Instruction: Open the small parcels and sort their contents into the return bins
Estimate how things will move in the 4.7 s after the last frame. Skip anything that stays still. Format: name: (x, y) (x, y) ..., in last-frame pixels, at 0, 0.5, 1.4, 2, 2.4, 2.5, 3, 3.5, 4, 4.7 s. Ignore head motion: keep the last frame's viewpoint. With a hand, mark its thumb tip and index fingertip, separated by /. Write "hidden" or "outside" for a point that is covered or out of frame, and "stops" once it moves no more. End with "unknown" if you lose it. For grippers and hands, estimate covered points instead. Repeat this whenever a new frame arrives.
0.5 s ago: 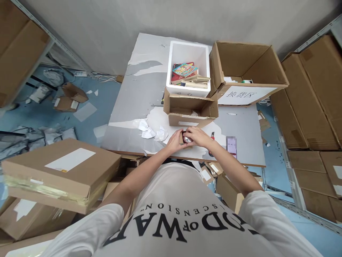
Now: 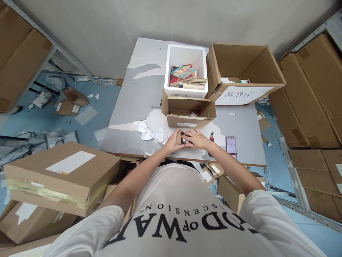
green and white product box: (184, 141) (186, 142) (186, 139) (186, 139) (187, 139) (198, 138) (303, 52) (250, 83) (253, 82) (253, 82)
small cardboard parcel with white labels: (189, 112) (189, 112) (189, 112) (189, 112) (189, 112) (189, 112) (189, 112) (189, 112) (189, 112) (188, 121)
left hand: (187, 147)/(181, 129) (181, 148)/(186, 140) (184, 143)/(182, 133) (185, 145)/(184, 132) (183, 147)/(183, 132) (180, 150)/(181, 131) (182, 137)/(179, 125) (180, 129)/(174, 117) (172, 129)/(166, 121) (169, 131)/(168, 128)
right hand: (185, 146)/(180, 137) (194, 149)/(187, 142) (189, 135)/(187, 133) (188, 139)/(188, 137) (190, 146)/(189, 138) (201, 146)/(203, 136) (305, 53)/(326, 50) (255, 83)/(255, 87) (219, 121)/(222, 113) (204, 135)/(202, 135)

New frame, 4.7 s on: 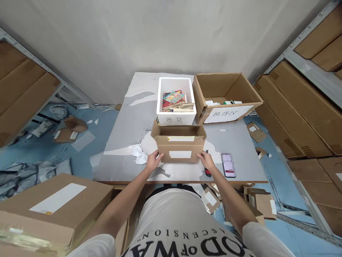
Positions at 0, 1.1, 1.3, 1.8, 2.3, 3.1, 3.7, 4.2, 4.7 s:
small cardboard parcel with white labels: (180, 143) (182, 148) (182, 151) (181, 148) stops
red and black utility knife: (208, 169) (208, 169) (208, 169) (208, 169) (208, 169) (209, 158) (168, 140) stops
left hand: (163, 154)/(163, 150) (164, 166)/(163, 158) (163, 165)/(161, 157) (166, 147)/(160, 143) (181, 159)/(179, 145) (179, 160)/(178, 148) stops
right hand: (198, 155)/(196, 154) (199, 167)/(197, 163) (202, 161)/(202, 163) (202, 140)/(202, 150) (206, 136)/(202, 142) (209, 160)/(213, 155) (177, 143)/(167, 139) (181, 142)/(170, 142) (181, 140)/(167, 141)

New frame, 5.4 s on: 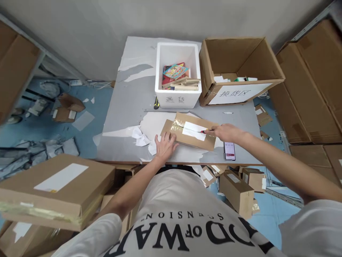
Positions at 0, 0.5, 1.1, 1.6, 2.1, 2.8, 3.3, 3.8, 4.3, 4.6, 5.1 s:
small cardboard parcel with white labels: (193, 132) (193, 131) (193, 132) (189, 128) (187, 128) (184, 129) (218, 131) (250, 211) (204, 185) stops
red and black utility knife: (208, 132) (220, 134) (225, 137) (225, 136) (217, 137) (217, 141) stops
crumpled white paper: (143, 139) (143, 139) (143, 139) (143, 139) (143, 139) (143, 139) (143, 139) (143, 139) (143, 139) (144, 139) (154, 145)
left hand: (178, 143)/(177, 134) (179, 140)/(183, 133) (178, 140)/(181, 134) (178, 140)/(180, 133) (174, 140)/(177, 134) (166, 135)/(165, 131) (180, 149)/(176, 128) (235, 199)/(236, 185) (217, 182)/(222, 170) (168, 147)/(156, 128) (150, 143)/(142, 134)
right hand: (220, 132)/(204, 132) (235, 138)/(217, 135) (241, 141)/(226, 136) (222, 145)/(221, 137) (213, 144)/(214, 138) (204, 142)/(202, 137) (244, 166)/(239, 157) (259, 253)/(266, 245) (246, 207)/(250, 202) (200, 143)/(203, 134) (174, 137)/(180, 127)

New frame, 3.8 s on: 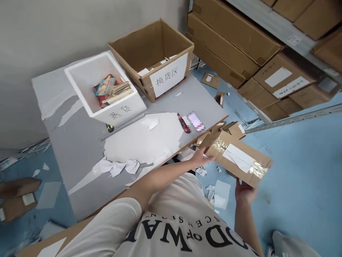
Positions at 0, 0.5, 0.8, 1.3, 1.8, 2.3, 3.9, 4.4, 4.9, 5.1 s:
small cardboard parcel with white labels: (238, 158) (200, 164) stops
crumpled white paper: (118, 167) (118, 167) (117, 167) (136, 165) (151, 164) (155, 158) (187, 158) (205, 159) hidden hidden
left hand: (214, 159)/(211, 148) (198, 156)/(198, 144) (141, 158)/(118, 150) (125, 166)/(113, 164) (147, 166)/(145, 160) (151, 160)/(150, 154) (164, 157)/(167, 154) (200, 159)/(201, 153) (191, 148)/(191, 141) (174, 139)/(171, 131)
right hand: (252, 183)/(254, 174) (229, 158)/(231, 152) (168, 135)/(167, 126) (145, 145)/(146, 133) (147, 168)/(141, 159) (152, 160)/(148, 155) (187, 157)/(188, 157) (208, 164)/(209, 154) (196, 145)/(199, 137) (186, 133)/(189, 125)

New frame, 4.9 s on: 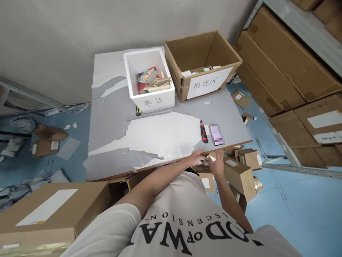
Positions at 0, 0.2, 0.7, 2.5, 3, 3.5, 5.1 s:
cardboard parcel with yellowish tape: (45, 221) (45, 221) (45, 221) (34, 238) outside (65, 219) (168, 131)
left hand: (205, 158)/(207, 151) (193, 143)/(192, 135) (141, 152)/(130, 144) outside/(57, 240) outside outside/(47, 246) (155, 137)/(153, 132)
right hand: (210, 157)/(215, 150) (207, 141)/(210, 135) (171, 130)/(171, 119) (48, 221)/(50, 203) unknown

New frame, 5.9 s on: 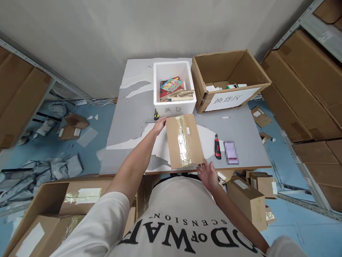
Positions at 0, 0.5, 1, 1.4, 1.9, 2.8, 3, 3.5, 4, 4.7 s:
right hand: (212, 160)/(200, 156) (212, 126)/(208, 126) (201, 125)/(197, 128) (208, 131)/(206, 129) unknown

